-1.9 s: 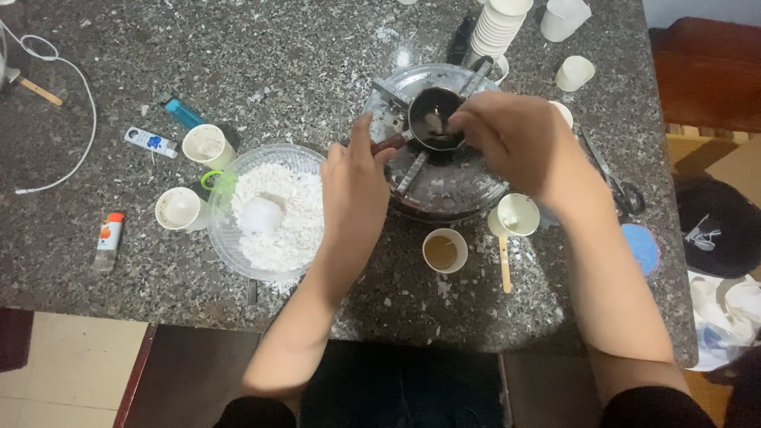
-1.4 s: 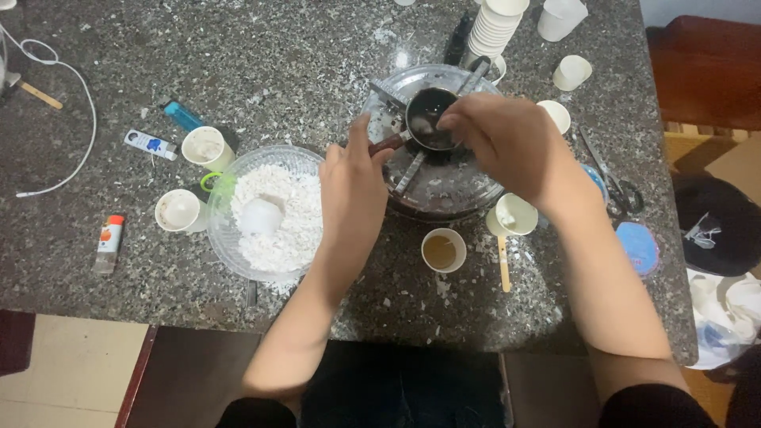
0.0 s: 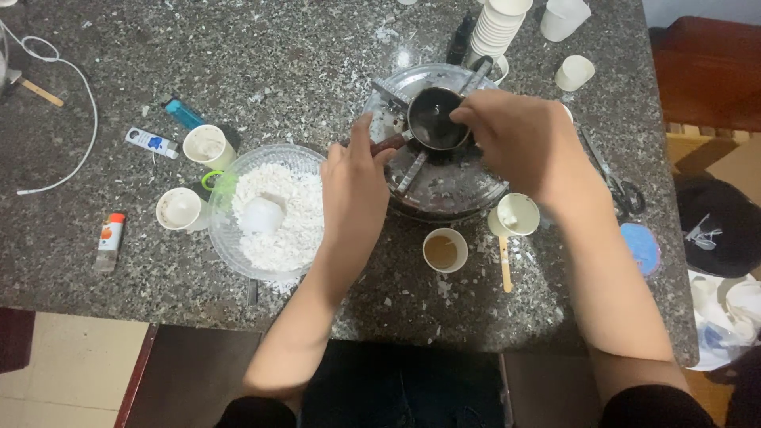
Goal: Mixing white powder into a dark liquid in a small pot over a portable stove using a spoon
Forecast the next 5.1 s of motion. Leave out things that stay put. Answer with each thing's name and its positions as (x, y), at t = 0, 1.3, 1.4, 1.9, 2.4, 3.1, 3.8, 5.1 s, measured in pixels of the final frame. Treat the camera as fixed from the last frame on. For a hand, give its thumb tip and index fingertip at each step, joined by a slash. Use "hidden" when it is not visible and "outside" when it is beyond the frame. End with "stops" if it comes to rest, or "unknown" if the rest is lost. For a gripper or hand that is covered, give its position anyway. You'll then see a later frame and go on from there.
metal spoon: (454, 121) (452, 130) (446, 132) (448, 123) (453, 128) (443, 132) stops
right hand: (466, 115)/(470, 125) (461, 122)/(466, 132) (452, 126)/(450, 132) (453, 122)/(453, 128) (465, 123)/(470, 129) (446, 129)/(448, 135) (450, 132)/(452, 144) (445, 132)/(449, 144)

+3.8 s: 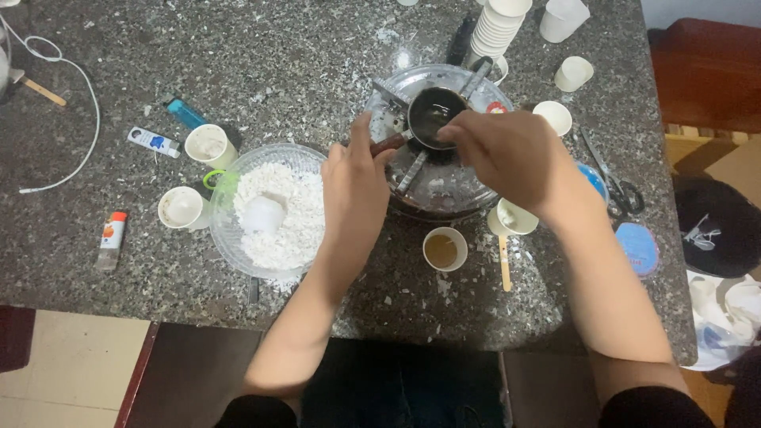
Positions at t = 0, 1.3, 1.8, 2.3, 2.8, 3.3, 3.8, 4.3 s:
right hand: (450, 132)/(452, 144) (445, 133)/(449, 145) (453, 124)/(456, 133) (465, 117)/(481, 136) (458, 132)/(474, 145) (441, 133)/(446, 143) (456, 124)/(461, 129) (461, 123)/(478, 136)

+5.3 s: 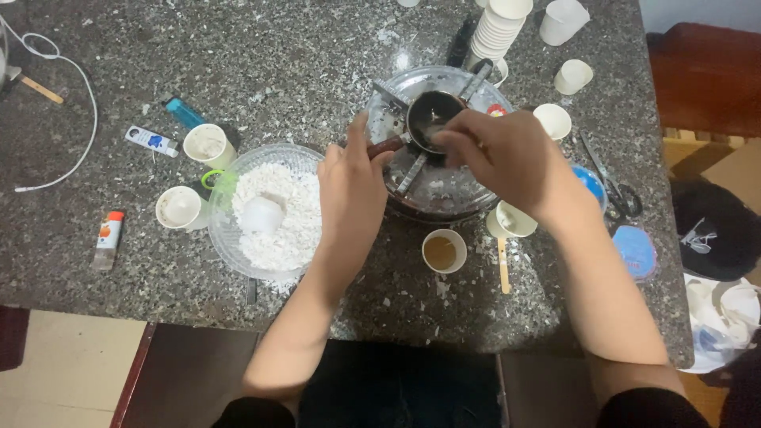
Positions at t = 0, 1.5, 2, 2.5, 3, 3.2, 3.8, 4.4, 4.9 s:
metal spoon: (440, 134) (450, 133) (485, 151) (487, 201) (466, 211) (465, 203) (469, 205) (469, 208) (463, 208)
left hand: (388, 153)/(364, 119) (388, 154)/(364, 119) (389, 155)/(363, 119) (390, 156)/(365, 122) (392, 150)/(365, 118) (393, 151)/(365, 120) (393, 151)/(364, 120) (421, 166)/(407, 120) (415, 175)/(406, 121)
right hand: (442, 139)/(445, 145) (453, 128)/(450, 140) (512, 142)/(502, 154) (523, 190)/(503, 196) (470, 223)/(463, 223) (470, 214)/(465, 211) (469, 225)/(462, 221) (464, 230)/(461, 220) (463, 228)/(458, 218)

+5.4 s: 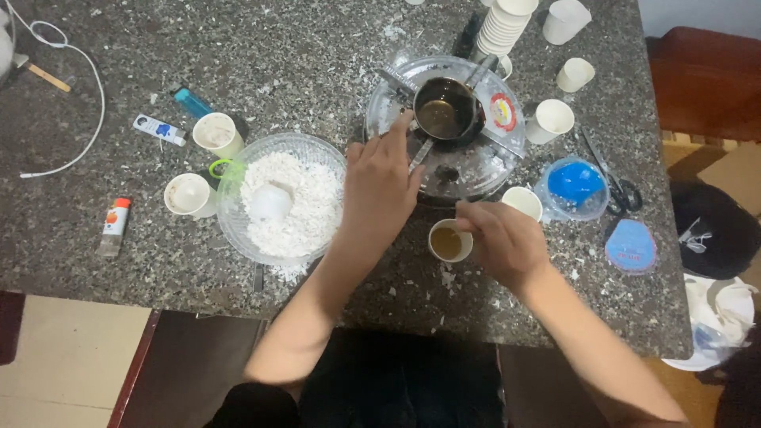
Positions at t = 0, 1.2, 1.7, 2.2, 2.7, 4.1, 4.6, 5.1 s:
metal spoon: (464, 200) (459, 199) (458, 197) (458, 197) (478, 194) (501, 178) (491, 175) (485, 176)
left hand: (421, 166)/(409, 108) (419, 165)/(411, 161) (417, 162)/(411, 166) (411, 161)/(415, 172) (408, 158)/(414, 172) stops
right hand: (460, 220)/(462, 207) (464, 227)/(452, 205) (452, 223)/(448, 200) (450, 222)/(448, 201) (474, 214)/(467, 203) (555, 173)/(524, 181) (539, 172)/(506, 177) (521, 173)/(492, 173)

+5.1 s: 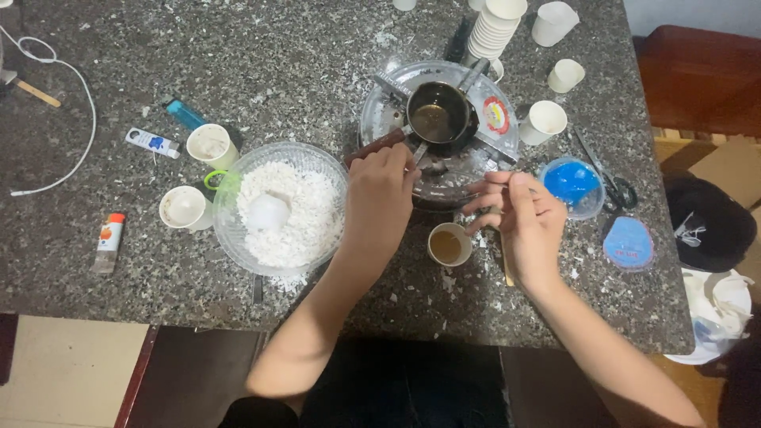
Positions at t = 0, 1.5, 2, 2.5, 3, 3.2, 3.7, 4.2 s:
metal spoon: (482, 180) (487, 183) (491, 183) (470, 125) (471, 101) (455, 104) (468, 104) (480, 105)
left hand: (420, 172)/(408, 172) (427, 167)/(422, 181) (434, 168)/(443, 161) (402, 146)/(400, 110) (394, 152)/(393, 121) (400, 148)/(393, 116) (406, 142)/(396, 111) (406, 146)/(406, 106)
right hand: (517, 176)/(488, 177) (527, 187)/(502, 181) (534, 189)/(506, 182) (504, 127)/(478, 124) (481, 92)/(465, 103) (464, 99)/(451, 104) (473, 95)/(462, 106) (496, 111)/(476, 113)

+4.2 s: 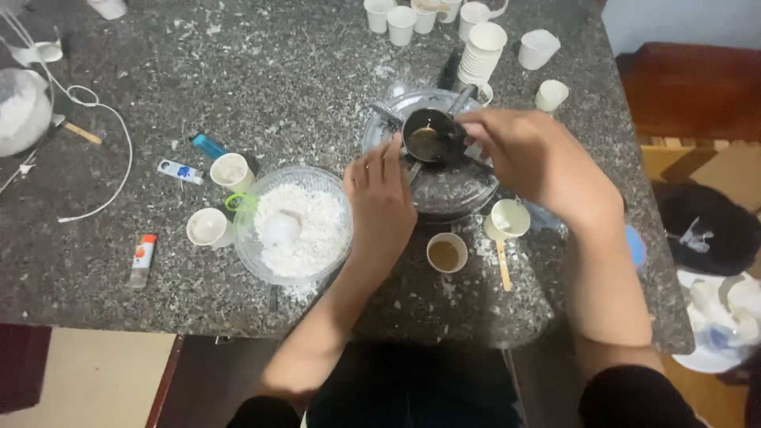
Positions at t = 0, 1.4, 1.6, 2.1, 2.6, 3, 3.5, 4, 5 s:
metal spoon: (459, 131) (440, 135) (441, 128) (449, 135) (477, 128) (532, 194) (482, 204) (483, 175) (474, 180)
left hand: (400, 167)/(399, 133) (383, 168)/(363, 125) (383, 171)/(363, 123) (386, 172)/(362, 128) (385, 169)/(363, 130) (414, 183)/(401, 151) (412, 190)/(404, 155) stops
right hand: (472, 135)/(458, 137) (449, 126)/(436, 132) (457, 118)/(442, 128) (458, 130)/(448, 137) (497, 108)/(472, 114) (587, 170)/(561, 185) (495, 211)/(491, 208) (522, 167)/(501, 176) (516, 170)/(489, 177)

